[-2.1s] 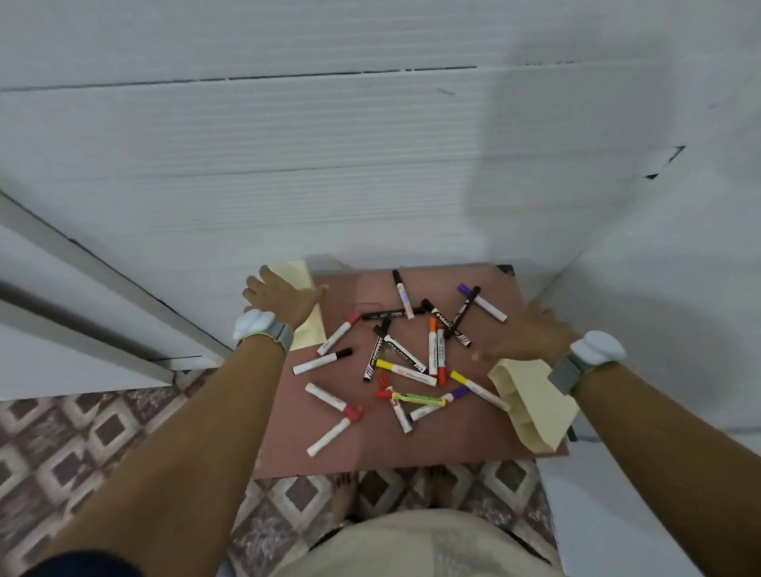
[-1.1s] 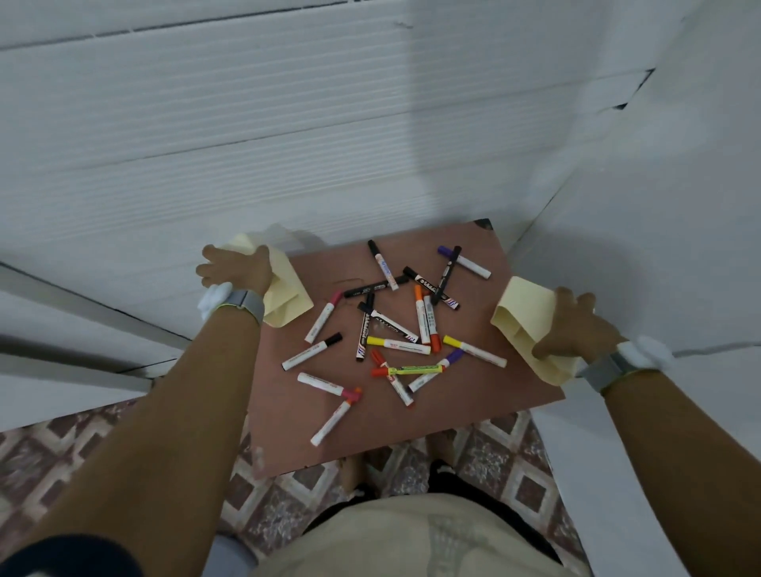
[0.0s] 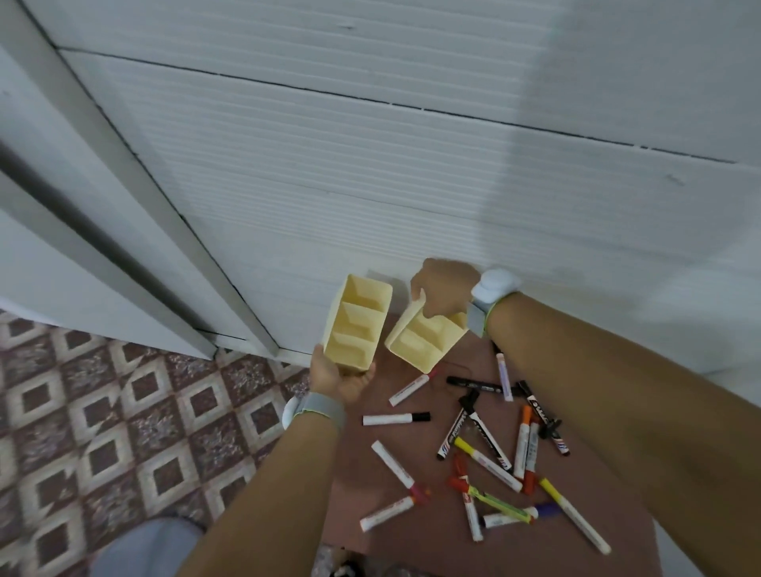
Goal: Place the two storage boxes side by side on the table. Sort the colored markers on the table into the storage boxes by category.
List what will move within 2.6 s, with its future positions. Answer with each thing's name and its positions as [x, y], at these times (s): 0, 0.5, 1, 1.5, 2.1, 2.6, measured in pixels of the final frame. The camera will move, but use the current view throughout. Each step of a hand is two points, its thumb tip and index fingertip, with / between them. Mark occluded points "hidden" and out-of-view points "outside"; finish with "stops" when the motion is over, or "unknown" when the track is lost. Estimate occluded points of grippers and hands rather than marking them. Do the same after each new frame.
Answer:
left hand: [324, 344]/[353, 337] [354, 343]/[374, 341] [351, 367]/[379, 360] [342, 360]/[379, 362] [406, 479]/[413, 452] [401, 475]/[410, 461]
right hand: [428, 308]/[416, 295] [404, 309]/[405, 274] [394, 315]/[399, 294] [397, 317]/[399, 282] [420, 440]/[425, 425] [417, 435]/[417, 427]

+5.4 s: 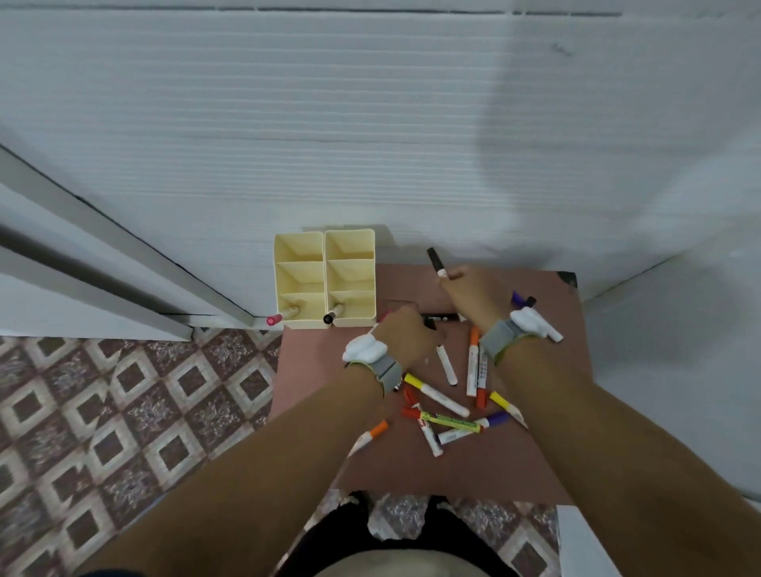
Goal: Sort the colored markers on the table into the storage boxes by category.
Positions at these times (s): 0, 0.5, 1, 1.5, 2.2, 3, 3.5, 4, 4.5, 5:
white marker with orange cap: [367, 438] [367, 438] [367, 438] [367, 438] [373, 425] [275, 267] [286, 290] stops
white marker with black cap: [439, 267] [370, 303] [353, 314] [350, 315] stops
black and white marker: [442, 356] [330, 322] [343, 313] [340, 316] stops
white marker with yellow cap: [436, 395] [436, 395] [436, 395] [436, 395] [436, 395] [436, 395] [436, 395] [436, 395] [419, 380] [426, 355]
white marker with red cap: [424, 426] [424, 426] [424, 426] [424, 426] [424, 426] [424, 426] [424, 426] [424, 426] [422, 424] [423, 411]
lime-green marker with red cap: [442, 420] [442, 420] [442, 420] [442, 420] [411, 414] [336, 270] [329, 290] stops
left hand: [437, 335]/[421, 345] [333, 319]/[333, 317] [336, 317]/[335, 313] [343, 342]/[342, 325] [380, 427]/[360, 427] [282, 272]/[280, 268] [285, 295]/[289, 284] [323, 316]/[317, 339] [416, 386]/[402, 414] [427, 391]/[408, 406]
right hand: [438, 271]/[446, 295] [360, 311]/[358, 300] [363, 313]/[353, 313] [382, 326]/[378, 320] [421, 410]/[425, 406] [336, 275]/[336, 268] [349, 294]/[332, 286] [409, 331]/[405, 332] [419, 384]/[422, 374] [427, 358]/[433, 361]

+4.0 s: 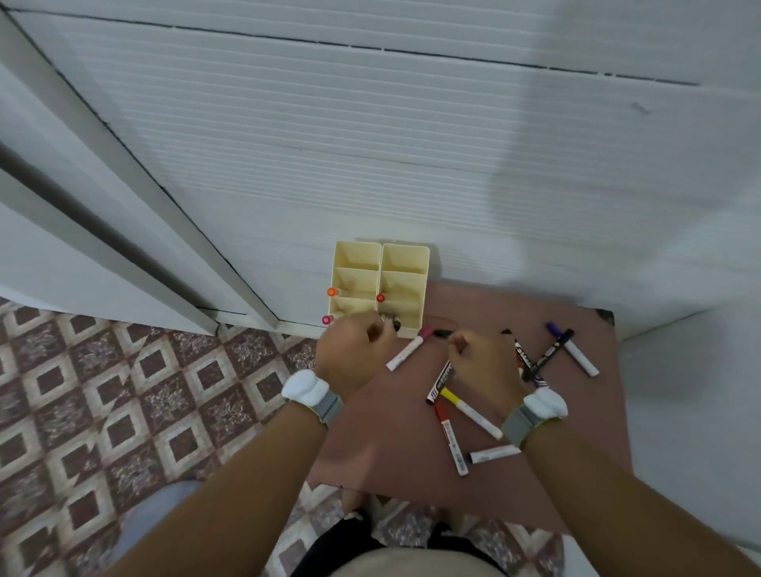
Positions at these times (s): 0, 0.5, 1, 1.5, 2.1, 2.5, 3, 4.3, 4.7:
black marker with white lettering: [441, 379] [441, 379] [441, 379] [441, 379] [441, 379] [441, 379] [460, 350] [414, 325] [414, 333]
white marker with yellow cap: [471, 413] [459, 397] [470, 372] [441, 247] [391, 266] stops
white marker with red cap: [452, 440] [453, 442] [458, 427] [402, 286] [397, 291] [394, 294] stops
white marker with purple cap: [493, 453] [493, 453] [493, 453] [493, 453] [493, 453] [493, 453] [500, 454] [420, 248] [359, 246]
left hand: [384, 321]/[375, 341] [456, 401]/[440, 427] [470, 406]/[451, 419] [408, 291]/[403, 287] [392, 297]/[374, 302] [426, 295]/[413, 293] [459, 364]/[446, 365] [426, 324]/[416, 327] [414, 331]/[410, 327]
right hand: [455, 347]/[450, 347] [455, 401]/[457, 391] [469, 375]/[474, 380] [439, 252]/[441, 245] [400, 271]/[390, 262] [455, 273]/[440, 267] [530, 437]/[518, 431] [427, 252]/[426, 241] [355, 248]/[354, 243]

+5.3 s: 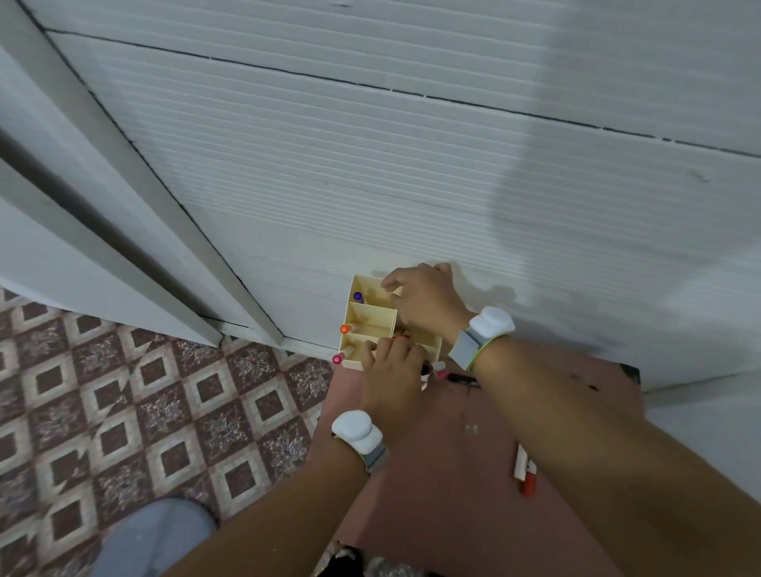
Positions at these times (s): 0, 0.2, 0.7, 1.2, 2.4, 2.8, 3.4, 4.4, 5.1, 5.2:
white marker with pink cap: [439, 376] [439, 376] [439, 376] [427, 392] [364, 370] [364, 359] [357, 361] [376, 362] stops
slim black marker: [463, 379] [463, 379] [463, 379] [476, 385] [457, 362] [430, 369] [424, 375] stops
white marker with orange cap: [521, 463] [521, 463] [521, 463] [521, 463] [521, 463] [521, 463] [521, 463] [521, 463] [526, 439] [526, 439]
left hand: [430, 371]/[418, 367] [421, 365]/[410, 362] [450, 390]/[437, 378] [424, 414]/[401, 402] [374, 380]/[366, 371] [354, 361]/[349, 368] [359, 366]/[349, 358] [528, 418]/[511, 411] [532, 418]/[531, 434] [532, 416]/[529, 434]
right hand: [392, 295]/[383, 286] [422, 295]/[416, 290] [503, 376]/[498, 369] [506, 398]/[495, 388] [458, 361]/[459, 360] [430, 373]/[427, 368] [432, 386]/[428, 383] [566, 408]/[570, 401] [568, 406]/[566, 423] [563, 404]/[559, 414]

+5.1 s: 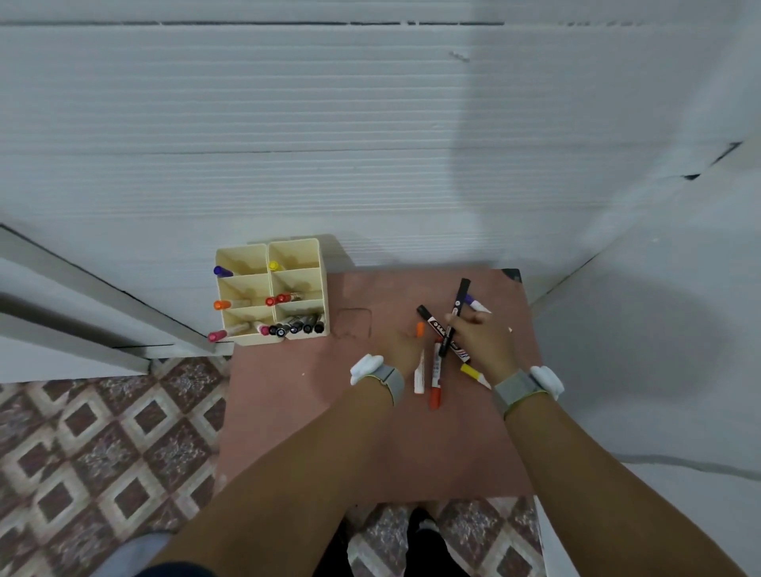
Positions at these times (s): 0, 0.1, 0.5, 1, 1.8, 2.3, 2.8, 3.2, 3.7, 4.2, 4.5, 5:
black marker with white lettering: [444, 334] [444, 334] [444, 334] [444, 334] [444, 334] [444, 334] [447, 336] [401, 291] [259, 306] [270, 325] stops
slim black marker: [454, 316] [447, 315] [368, 290] [320, 311] [314, 319] stops
white marker with purple cap: [478, 306] [478, 306] [478, 306] [478, 306] [478, 306] [478, 306] [478, 301] [436, 270] [288, 241] [207, 257] [217, 269] [218, 267]
white marker with orange cap: [420, 357] [416, 356] [302, 315] [220, 293] [230, 299] stops
left hand: [421, 336]/[417, 350] [416, 334]/[412, 349] [306, 317]/[300, 312] [223, 300]/[219, 289] [254, 296]/[248, 287] [440, 313]/[421, 326] [428, 308]/[432, 315] [397, 279]/[397, 287] [269, 310]/[268, 307] [274, 336]/[274, 331] [276, 333]/[273, 323] [338, 299]/[331, 293]
right hand: [448, 316]/[452, 332] [438, 314]/[440, 324] [365, 300]/[368, 297] [327, 319]/[311, 309] [385, 325]/[379, 321] [463, 292]/[463, 298] [480, 305]/[486, 314] [441, 282]/[442, 287] [299, 253]/[299, 243] [225, 257]/[226, 252] [239, 265]/[241, 265] [326, 273]/[315, 266]

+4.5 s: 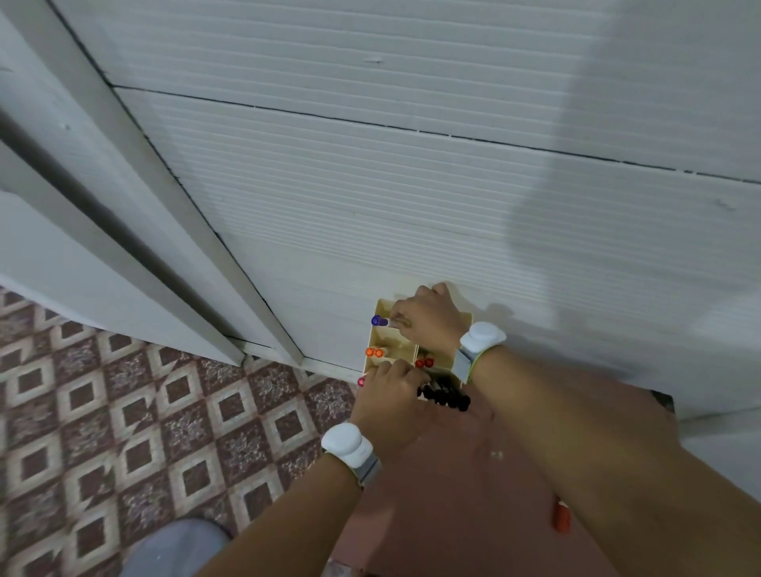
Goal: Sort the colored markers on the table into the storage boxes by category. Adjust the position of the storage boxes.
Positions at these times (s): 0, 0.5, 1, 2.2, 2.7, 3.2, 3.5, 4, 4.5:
black marker with white lettering: [424, 390] [434, 395] [444, 400] stops
white marker with red cap: [562, 515] [562, 515] [572, 494] [449, 361] [445, 363] stops
white marker with yellow cap: [613, 532] [613, 532] [610, 551] [472, 311] [441, 327] stops
left hand: [429, 402]/[421, 388] [519, 400]/[508, 389] [579, 521]/[553, 503] [451, 363]/[447, 361] [435, 362]/[428, 352] [383, 311]/[385, 303] [379, 316]/[385, 313] [388, 307]/[400, 330] [388, 308]/[402, 331]
right hand: [398, 320]/[397, 319] [489, 357]/[478, 347] [604, 529]/[613, 529] [473, 314]/[475, 305] [444, 334]/[440, 329] [469, 326]/[461, 306] [464, 333]/[467, 312] [472, 338]/[469, 321] [475, 336]/[469, 318]

